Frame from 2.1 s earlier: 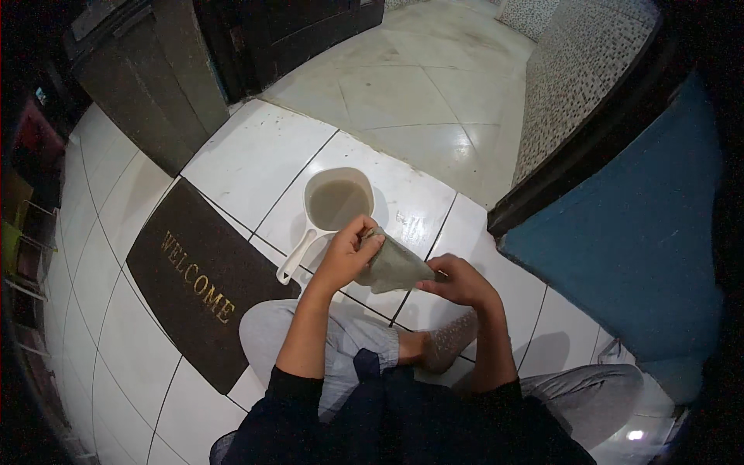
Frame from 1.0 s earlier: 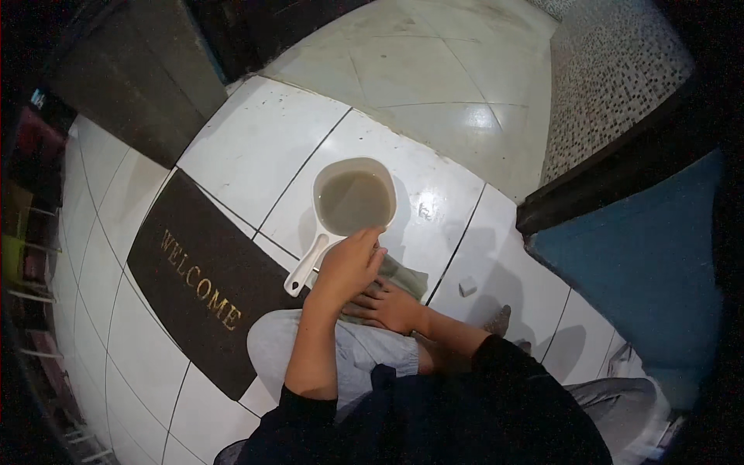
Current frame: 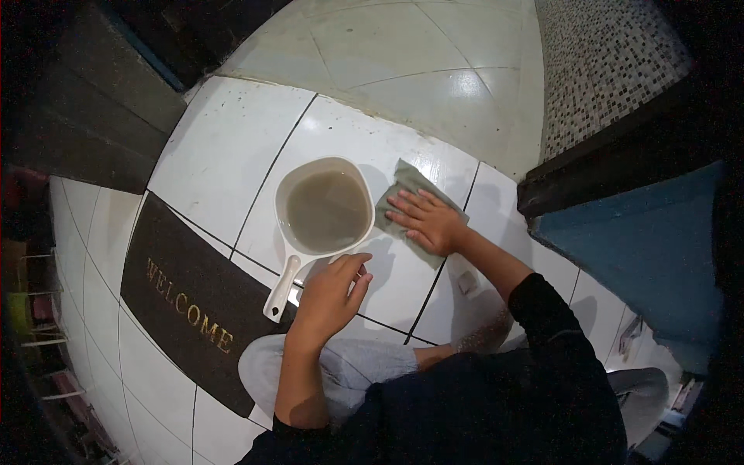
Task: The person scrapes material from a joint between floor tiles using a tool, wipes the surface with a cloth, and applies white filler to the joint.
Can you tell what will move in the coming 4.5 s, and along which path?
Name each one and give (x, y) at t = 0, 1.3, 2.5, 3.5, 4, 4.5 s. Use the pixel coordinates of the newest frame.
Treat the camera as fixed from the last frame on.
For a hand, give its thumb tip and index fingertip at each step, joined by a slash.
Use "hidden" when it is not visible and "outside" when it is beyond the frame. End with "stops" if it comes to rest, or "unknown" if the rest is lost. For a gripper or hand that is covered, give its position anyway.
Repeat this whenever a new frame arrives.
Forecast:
gray-green cloth: (416, 200) (490, 77) hidden (322, 198) (322, 203) (350, 219)
left hand: (368, 278)/(367, 258) (393, 286)/(388, 273) (354, 297)/(372, 298) stops
right hand: (410, 234)/(391, 214) (508, 61)/(503, 60) (323, 221)/(319, 200) (329, 218)/(318, 200) (316, 205)/(305, 197) (297, 201)/(318, 210)

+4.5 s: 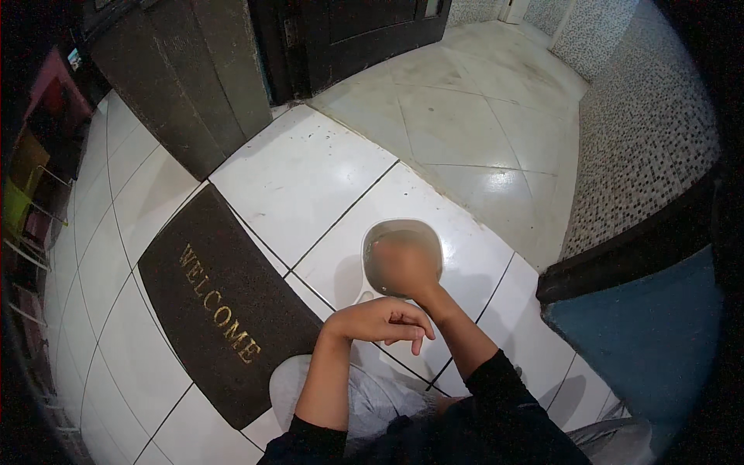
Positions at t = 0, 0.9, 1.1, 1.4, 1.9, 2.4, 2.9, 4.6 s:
gray-green cloth: (413, 274) (457, 312) (456, 324) (465, 325) (466, 338) (467, 332) (473, 356) (497, 278)
left hand: (422, 335)/(432, 337) (446, 326)/(443, 304) (444, 330)/(438, 321) (452, 335)/(449, 321) (461, 330)/(467, 318) (466, 334)/(466, 313) (456, 341)/(450, 339) (437, 343)/(435, 328)
right hand: (377, 246)/(387, 259) (461, 323)/(473, 295) (467, 334)/(474, 318) (491, 325)/(490, 316) (484, 323)/(486, 318) (490, 320)/(490, 319) (491, 328)/(491, 330) (489, 265)/(505, 251)

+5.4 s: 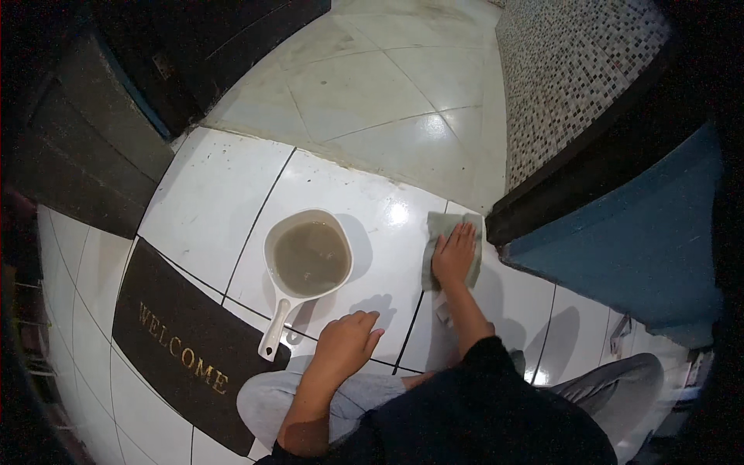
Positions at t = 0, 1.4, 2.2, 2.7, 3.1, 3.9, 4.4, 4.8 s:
gray-green cloth: (453, 246) (418, 230) (440, 231) (446, 270) (449, 242) (445, 285) (382, 318) (411, 229)
right hand: (444, 234)/(464, 221) (398, 223)/(411, 200) (430, 219)/(446, 200) (439, 274)/(448, 246) (431, 250)/(439, 220) (441, 309)/(423, 290) (370, 354)/(351, 333) (395, 234)/(392, 210)

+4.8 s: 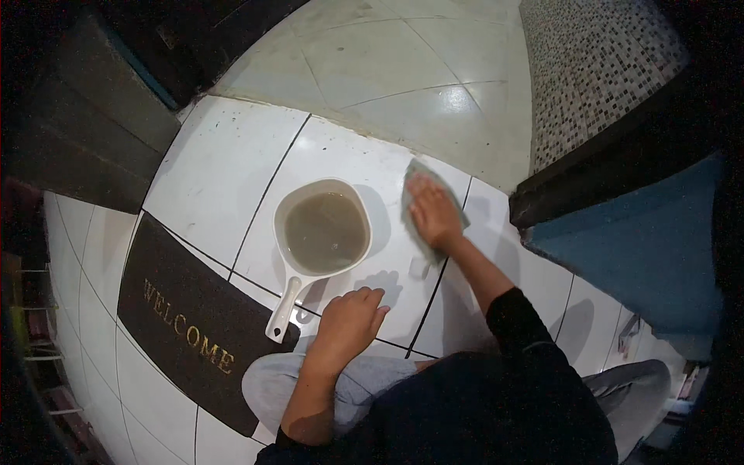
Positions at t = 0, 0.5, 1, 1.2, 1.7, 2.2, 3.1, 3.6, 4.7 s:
gray-green cloth: (431, 206) (438, 224) (434, 242) (436, 242) (436, 189) (373, 159) (357, 178) (398, 202) (327, 210)
small white scraper piece: (418, 270) (418, 270) (429, 278) (434, 281) (445, 289) (420, 269) (368, 252) (288, 222) hidden
left hand: (386, 310)/(380, 295) (391, 309)/(385, 294) (425, 315)/(426, 301) (421, 316)/(425, 301) (446, 306)/(439, 284) (430, 283)/(414, 252) (376, 264)/(362, 238) (293, 233)/(276, 214) (326, 241)/(324, 236)
right hand: (414, 210)/(412, 184) (418, 229)/(424, 201) (415, 244)/(422, 216) (418, 241)/(424, 213) (412, 179)/(428, 155) (344, 159)/(356, 132) (360, 178)/(351, 184) (436, 181)/(399, 170) (335, 231)/(333, 222)

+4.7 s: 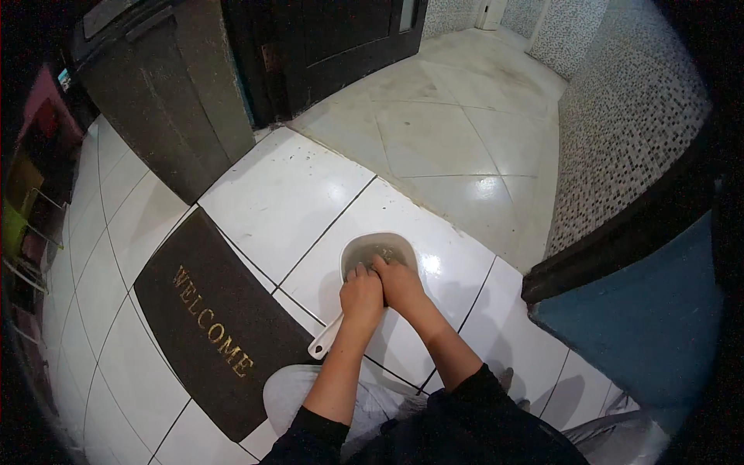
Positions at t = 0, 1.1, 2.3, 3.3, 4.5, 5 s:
gray-green cloth: (378, 257) (389, 259) (460, 234) (454, 229) (418, 233) (422, 232)
white plastic water dipper: (379, 267) (379, 267) (379, 267) (374, 275) (364, 278) (364, 278)
left hand: (373, 282)/(371, 278) (370, 260)/(356, 245) (445, 317)/(445, 294) (425, 332)/(416, 314) (433, 351)/(430, 338) (438, 337)/(436, 323)
right hand: (380, 276)/(380, 269) (369, 279)/(376, 278) (464, 247)/(459, 237) (459, 240)/(455, 232) (424, 243)/(417, 235) (428, 239)/(420, 235)

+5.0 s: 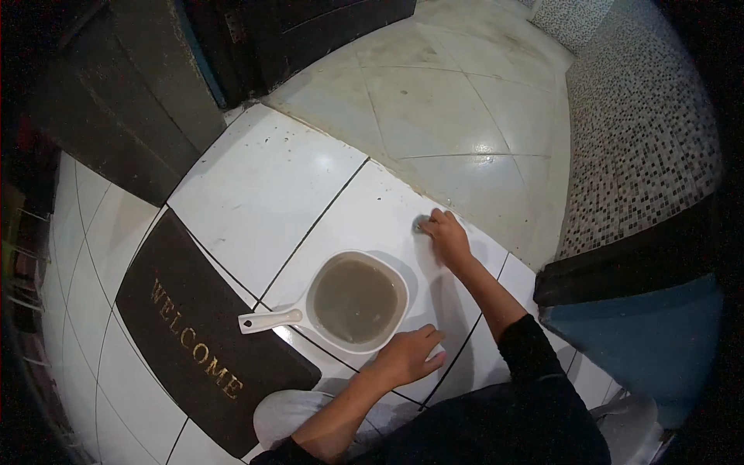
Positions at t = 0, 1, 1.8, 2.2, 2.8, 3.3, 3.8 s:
gray-green cloth: (423, 224) (374, 174) (375, 165) (439, 253) (389, 178) (489, 243) (415, 325)
right hand: (430, 232)/(421, 228) (381, 184)/(373, 181) (385, 177)/(373, 171) (443, 266)/(436, 252) (404, 191)/(395, 182) (491, 247)/(490, 241) (419, 336)/(414, 321)

